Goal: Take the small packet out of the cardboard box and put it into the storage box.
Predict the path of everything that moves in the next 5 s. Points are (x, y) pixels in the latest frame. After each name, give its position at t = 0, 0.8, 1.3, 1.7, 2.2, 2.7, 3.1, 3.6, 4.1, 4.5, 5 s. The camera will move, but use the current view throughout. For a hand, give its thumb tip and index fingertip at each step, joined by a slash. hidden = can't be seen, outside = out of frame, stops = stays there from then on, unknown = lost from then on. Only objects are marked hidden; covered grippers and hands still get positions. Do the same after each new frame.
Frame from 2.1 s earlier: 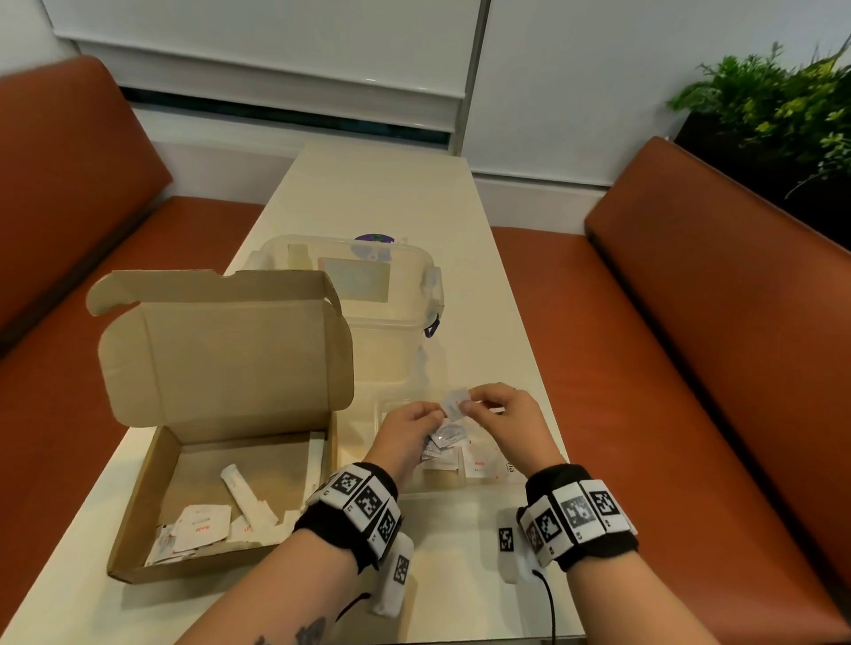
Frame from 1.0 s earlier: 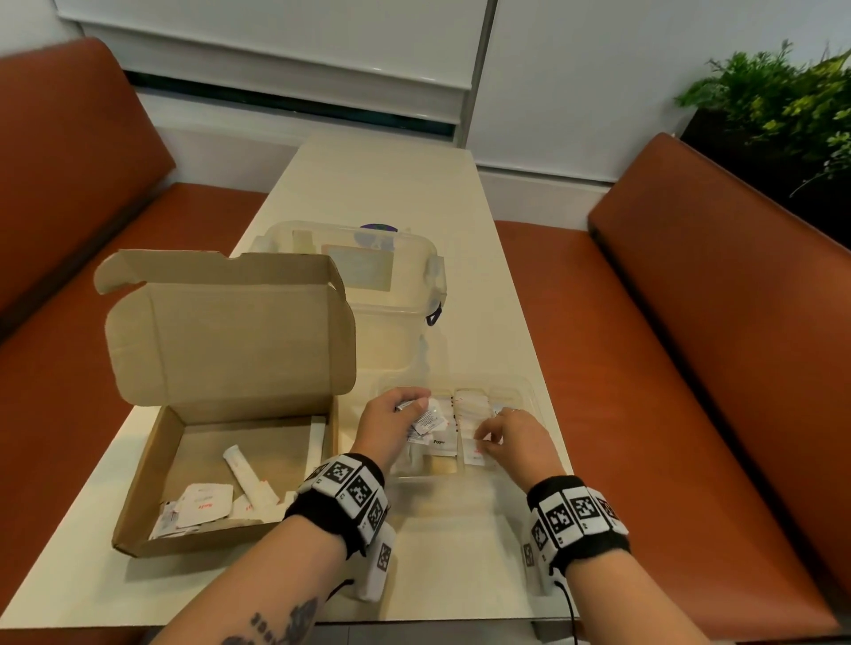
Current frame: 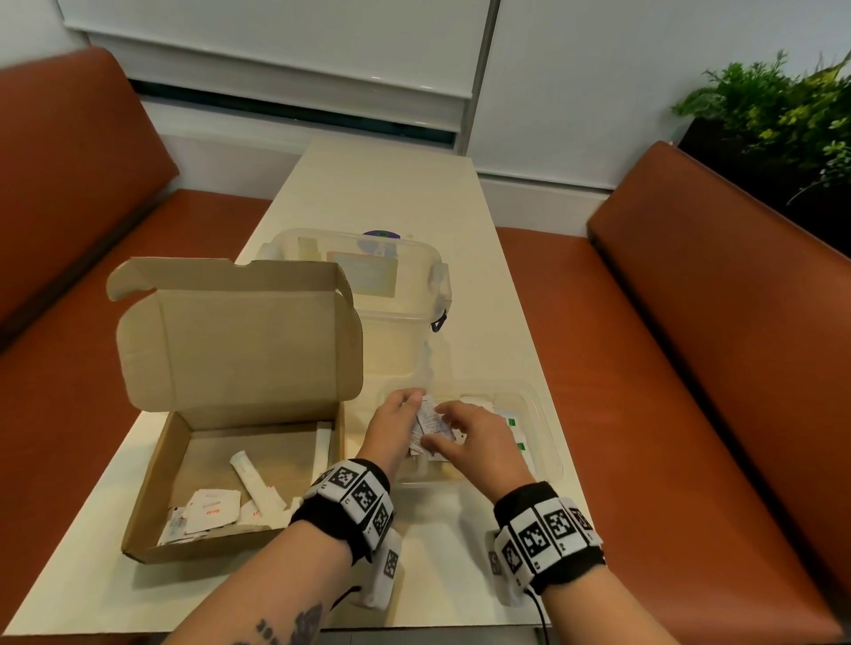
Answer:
bunch of small white packets: (428, 423) (434, 425) (447, 431) (462, 438) (448, 427) (437, 415) (438, 414) (440, 414) (445, 413) (431, 439) (430, 440)
green and white Stevia packet: hidden (450, 403) (482, 392) (485, 401) (491, 417) (507, 428) (511, 436) (509, 430) (510, 433) hidden hidden
left hand: (417, 394)/(428, 393) (453, 410)/(442, 396) (462, 415)/(464, 410) (472, 411)/(471, 410) (449, 412)/(452, 411) (435, 403)/(437, 399) (435, 403)/(439, 399) (437, 404)/(441, 399) (450, 411)/(440, 388) (441, 408)/(446, 407) (438, 408)/(445, 406)
right hand: (421, 436)/(432, 406) (461, 415)/(455, 404) (483, 404)/(487, 407) (484, 411)/(490, 415) (501, 410)/(497, 406) (527, 430)/(514, 426) (537, 432)/(524, 435) (518, 444)/(512, 443) (500, 422)/(498, 406) (466, 406)/(469, 407) (449, 425)/(449, 400)

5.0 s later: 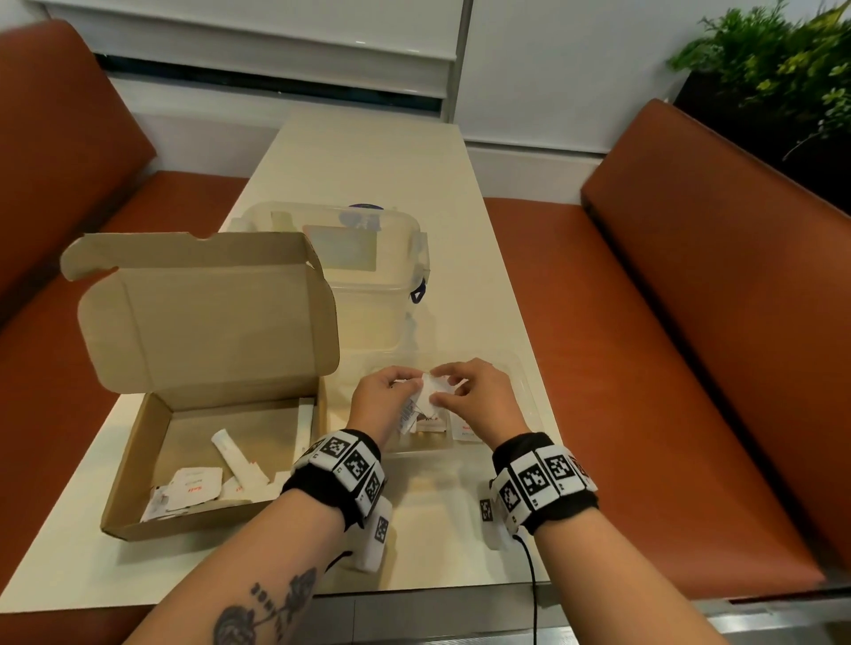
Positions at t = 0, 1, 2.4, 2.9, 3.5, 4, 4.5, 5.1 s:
white sachet with red print: (432, 392) (463, 423) (461, 424) (465, 427) hidden hidden hidden hidden
white sachet with red print: hidden (427, 386) (431, 394) (453, 394) (463, 428) stops
left hand: (418, 379)/(425, 376) (410, 370)/(418, 369) (420, 376)/(426, 374) (409, 376)/(415, 378) (405, 373)/(412, 372) (395, 391)/(415, 377) (422, 367)/(430, 356) (418, 384)/(434, 373)
right hand: (430, 396)/(430, 371) (461, 427)/(465, 424) (469, 406)/(467, 396) (464, 390)/(462, 386) (471, 433)/(477, 423) (476, 427)/(478, 420) (442, 383)/(448, 378) (451, 379)/(446, 379)

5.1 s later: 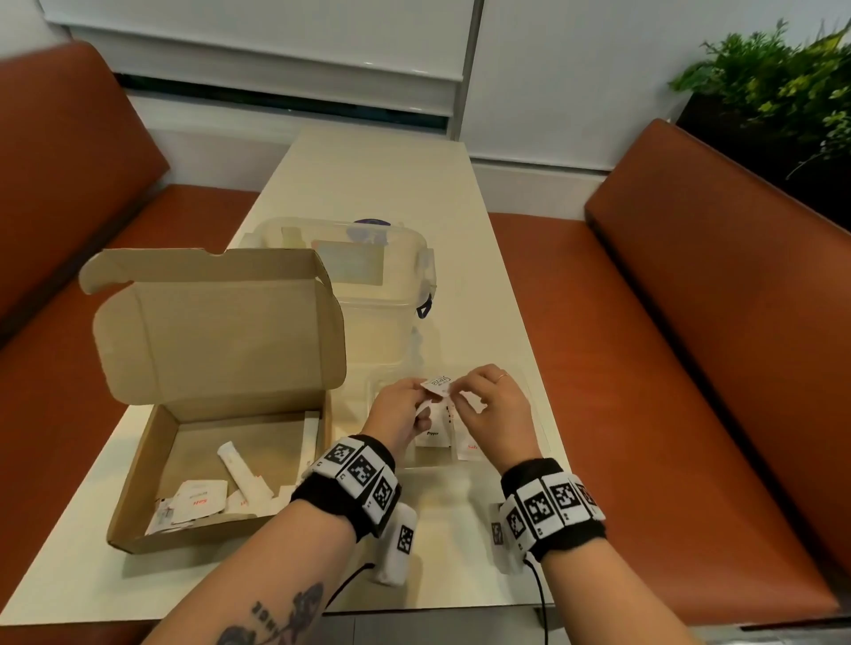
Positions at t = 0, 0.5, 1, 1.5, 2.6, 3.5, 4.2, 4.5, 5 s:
green and white Stevia packet: (437, 387) (452, 374) (515, 368) (498, 406) hidden (501, 415) stops
left hand: (423, 399)/(440, 388) (438, 377)/(443, 382) (405, 385)/(426, 376) (403, 390)/(421, 379) (414, 393)/(419, 372) (420, 422)/(427, 414) (377, 373)/(374, 380) (216, 368)/(224, 371) (168, 421)/(176, 416)
right hand: (456, 394)/(451, 394) (469, 387)/(469, 380) (522, 371)/(521, 356) (504, 398)/(497, 400) (429, 410)/(429, 399) (449, 428)/(438, 430) (398, 404)/(402, 401) (246, 453)/(247, 446) (171, 490)/(173, 467)

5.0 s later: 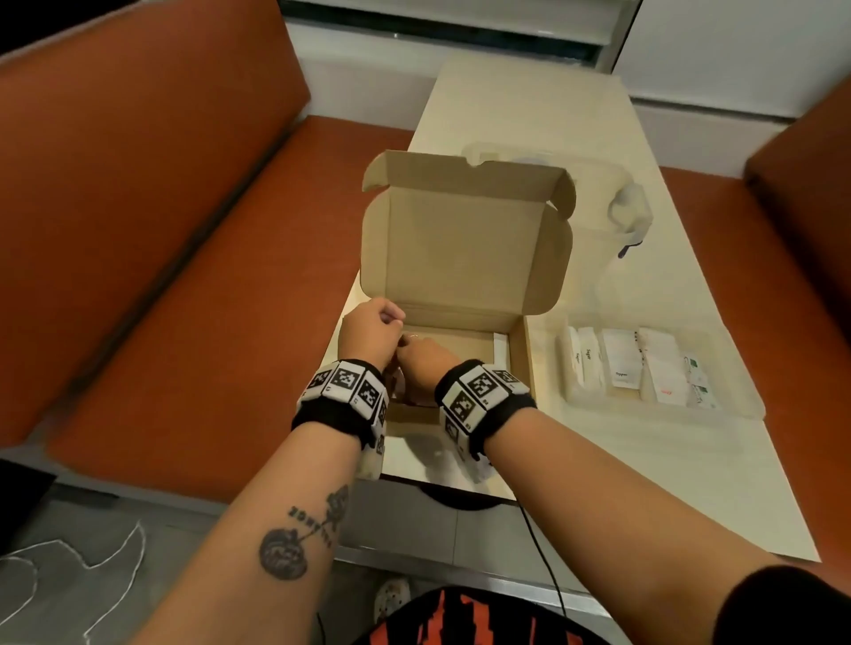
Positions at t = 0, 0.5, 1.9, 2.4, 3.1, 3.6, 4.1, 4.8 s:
bunch of assorted white sachets: hidden hidden (476, 326) (612, 346) (628, 343) (624, 347) stops
white sachet with red print: hidden hidden hidden hidden (662, 362) (678, 384) (665, 387) (666, 387)
left hand: (394, 322)/(403, 319) (391, 317)/(405, 315) (478, 312)/(476, 299) (612, 331)/(615, 319) (634, 339)/(636, 330) (627, 334)/(627, 327) (624, 337)/(622, 328) (629, 340)/(619, 327)
right hand: (398, 380)/(392, 362) (407, 388)/(403, 376) (489, 343)/(507, 304) (625, 362)/(638, 341) (667, 363)/(676, 343) (678, 386)/(690, 383) (664, 395)/(675, 390) (664, 394)/(683, 392)

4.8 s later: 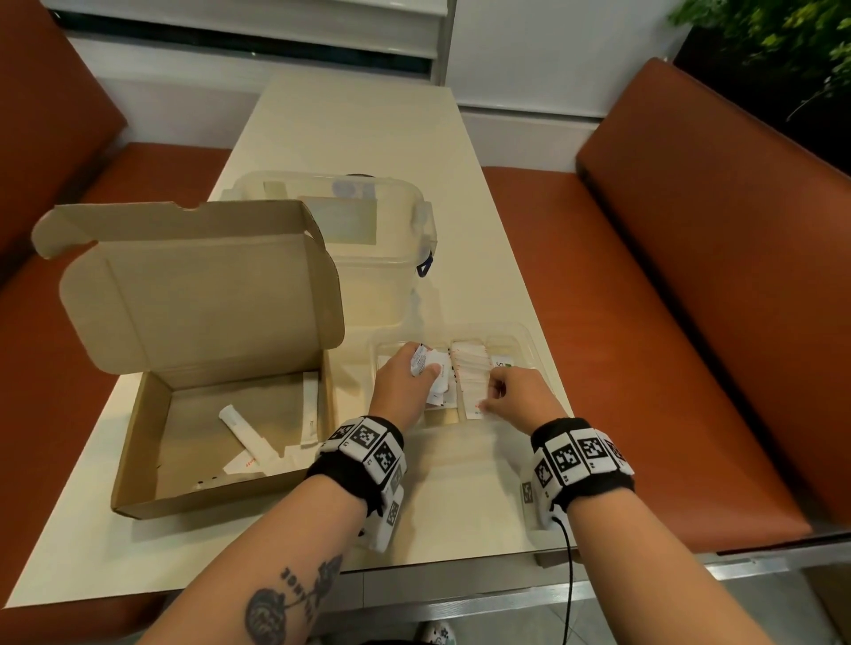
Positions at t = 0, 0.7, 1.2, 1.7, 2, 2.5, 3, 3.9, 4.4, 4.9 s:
white sachet with red print: hidden (442, 373) (442, 372) (443, 376) (449, 380) (476, 402) (475, 404) hidden hidden hidden
left hand: (433, 361)/(428, 348) (427, 359)/(440, 350) (429, 359)/(440, 352) (427, 359)/(439, 354) (432, 358)/(438, 354) (426, 357)/(427, 346) (427, 359)/(429, 350) (442, 359)/(441, 357) (425, 371)/(432, 348) (436, 363)/(450, 368)
right hand: (481, 406)/(493, 402) (443, 376)/(443, 354) (451, 375)/(456, 361) (457, 374)/(468, 364) (447, 382)/(450, 363) (480, 404)/(488, 397) (480, 402)/(478, 401) (450, 377)/(456, 373) (469, 370)/(471, 366) (478, 382)/(480, 369)

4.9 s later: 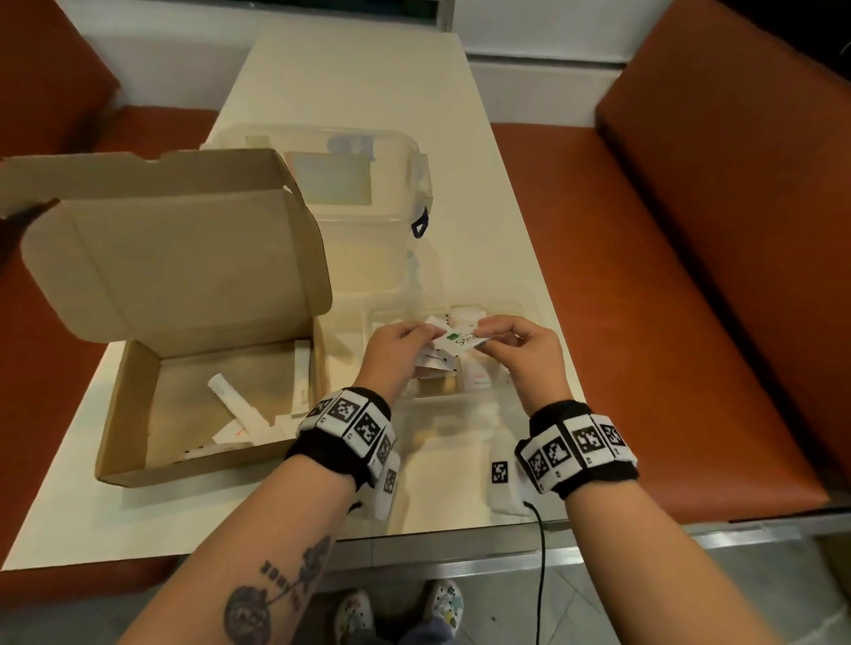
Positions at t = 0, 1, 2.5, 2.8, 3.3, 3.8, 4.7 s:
bunch of assorted white sachets: (436, 354) (436, 334) (428, 345) (407, 331) (397, 324) (398, 325) (402, 334)
green and white Stevia packet: (459, 339) (509, 344) hidden hidden hidden (508, 333) (508, 333)
small white pepper sachet: hidden hidden (443, 321) (464, 314) (428, 348) (427, 363) (434, 365)
left hand: (432, 330)/(446, 335) (440, 326)/(444, 327) (434, 335)/(425, 284) (402, 317)/(405, 285) (384, 312)/(396, 293) (382, 312)/(394, 293) (416, 321)/(407, 296)
right hand: (476, 349)/(478, 336) (529, 330)/(524, 329) (447, 321)/(449, 306) (469, 306)/(460, 300) (445, 337)/(438, 336) (439, 349)/(430, 354) (419, 316)/(414, 311)

